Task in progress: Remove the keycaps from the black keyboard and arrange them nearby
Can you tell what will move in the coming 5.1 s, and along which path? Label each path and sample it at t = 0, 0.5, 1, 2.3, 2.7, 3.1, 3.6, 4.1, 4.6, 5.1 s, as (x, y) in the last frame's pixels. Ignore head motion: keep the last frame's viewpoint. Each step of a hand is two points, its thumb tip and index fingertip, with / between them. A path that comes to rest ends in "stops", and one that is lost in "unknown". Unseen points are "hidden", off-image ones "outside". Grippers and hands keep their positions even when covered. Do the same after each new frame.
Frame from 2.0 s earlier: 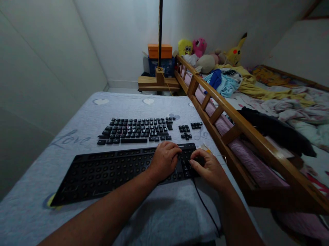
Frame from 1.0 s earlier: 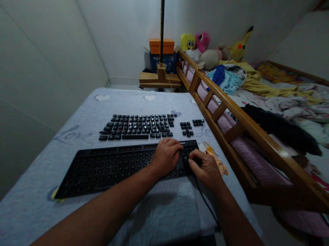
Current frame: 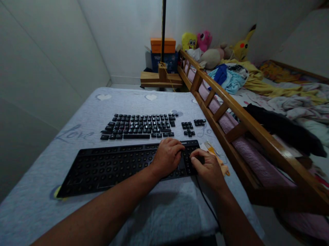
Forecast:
wire keycap puller with black handle: (201, 160) (200, 161) (204, 160) (197, 158) (196, 159) (196, 154) (195, 148) (198, 146) (196, 146) (195, 149)
small black keycap: hidden hidden hidden hidden hidden hidden (187, 154) (187, 154) (186, 151) (185, 146)
left hand: (181, 151)/(185, 151) (180, 151)/(185, 150) (181, 151)/(186, 150) (181, 151)/(185, 151) (181, 153)/(186, 152) (181, 154)/(186, 152) (181, 154)/(186, 153) (187, 159)/(187, 154) (184, 155)/(185, 152) (184, 152)/(186, 148)
right hand: (193, 157)/(191, 161) (193, 160)/(189, 164) (197, 159)/(194, 162) (190, 157)/(189, 161) (191, 162)/(188, 160) (190, 158)/(188, 156) (189, 155)/(187, 153) (191, 152)/(190, 150) (191, 152)/(188, 150) (192, 150)/(185, 146)

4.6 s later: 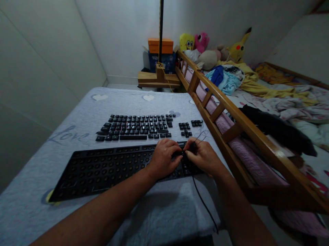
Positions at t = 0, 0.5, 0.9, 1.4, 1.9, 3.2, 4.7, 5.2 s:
wire keycap puller with black handle: (193, 147) (192, 149) (190, 147) (204, 130) (203, 131) (203, 130) (202, 162) (204, 162)
small black keycap: (183, 152) (182, 147) (182, 146) (197, 128) stops
left hand: (181, 156)/(182, 153) (181, 153)/(183, 149) (181, 151)/(183, 146) (179, 151)/(183, 147) (179, 152)/(183, 149) (179, 153)/(183, 151) stops
right hand: (188, 152)/(185, 151) (189, 151)/(182, 147) (187, 149)/(183, 148) (198, 130)/(196, 128) (197, 130)/(194, 128) (196, 130)/(193, 127) (194, 159)/(191, 163) (196, 158)/(190, 159)

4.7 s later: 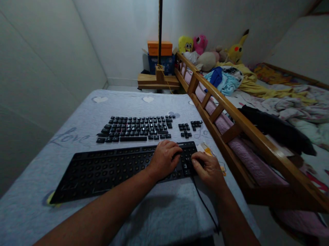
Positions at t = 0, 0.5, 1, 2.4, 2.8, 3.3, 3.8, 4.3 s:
wire keycap puller with black handle: (202, 163) (203, 162) (203, 156) (198, 155) (198, 150) (197, 145) (196, 149) (195, 151)
left hand: (179, 154)/(183, 153) (179, 155)/(183, 153) (179, 155)/(182, 153) (179, 155)/(183, 153) (181, 159)/(184, 155) (181, 160)/(184, 155) (184, 161)/(184, 155) (182, 158)/(183, 156)
right hand: (193, 160)/(191, 164) (196, 159)/(190, 159) (196, 153)/(193, 159) (191, 159)/(191, 157) (190, 156)/(191, 154) (190, 153)/(190, 150) (188, 155)/(188, 153) (188, 155)/(187, 153)

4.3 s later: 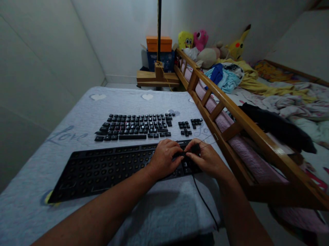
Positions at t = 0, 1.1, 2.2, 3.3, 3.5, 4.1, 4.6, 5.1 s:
wire keycap puller with black handle: (195, 149) (193, 150) (194, 152) (195, 153) (195, 153) (197, 151) (208, 130) (206, 131)
small black keycap: (184, 154) (182, 149) (184, 150) (184, 150) (184, 150) (185, 150) (200, 127) (199, 128)
right hand: (188, 153)/(187, 151) (189, 150)/(183, 145) (186, 150)/(184, 155) (187, 151)/(185, 158) (187, 151)/(184, 157) (189, 150)/(187, 153) (200, 128)/(201, 127) (200, 129)/(198, 127)

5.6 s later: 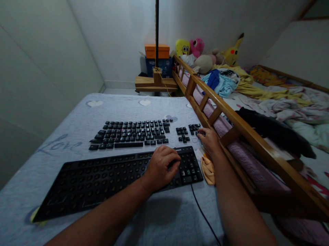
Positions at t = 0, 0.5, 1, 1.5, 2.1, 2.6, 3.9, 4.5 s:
wire keycap puller with black handle: (204, 136) (203, 136) (203, 135) (208, 132) (211, 161) (203, 170) (205, 163) (203, 161)
right hand: (198, 134)/(196, 132) (197, 133)/(194, 130) (198, 133)/(195, 131) (203, 128)/(200, 130) (199, 159)/(200, 164) (195, 168)/(195, 171) (197, 163)/(198, 166) (195, 165)/(194, 163)

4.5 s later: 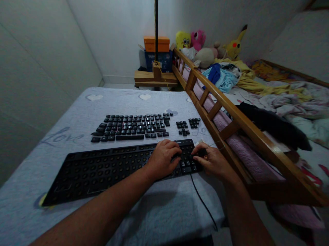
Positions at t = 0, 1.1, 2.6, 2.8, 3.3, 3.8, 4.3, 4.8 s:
wire keycap puller with black handle: (202, 152) (196, 146) (209, 129) (207, 127) (206, 128) (206, 128) (206, 128) (224, 134)
small black keycap: (192, 155) (183, 153) (199, 127) (201, 124) (199, 126) stops
left hand: (179, 158)/(182, 155) (183, 158)/(182, 152) (178, 152)/(181, 146) (177, 152)/(181, 147) (177, 153)/(181, 149) stops
right hand: (195, 156)/(193, 155) (187, 151)/(186, 149) (201, 130)/(200, 127) (202, 127)/(201, 125) (201, 127)/(198, 125) (201, 127)/(198, 125) (200, 127)/(198, 125) (227, 125)/(218, 130)

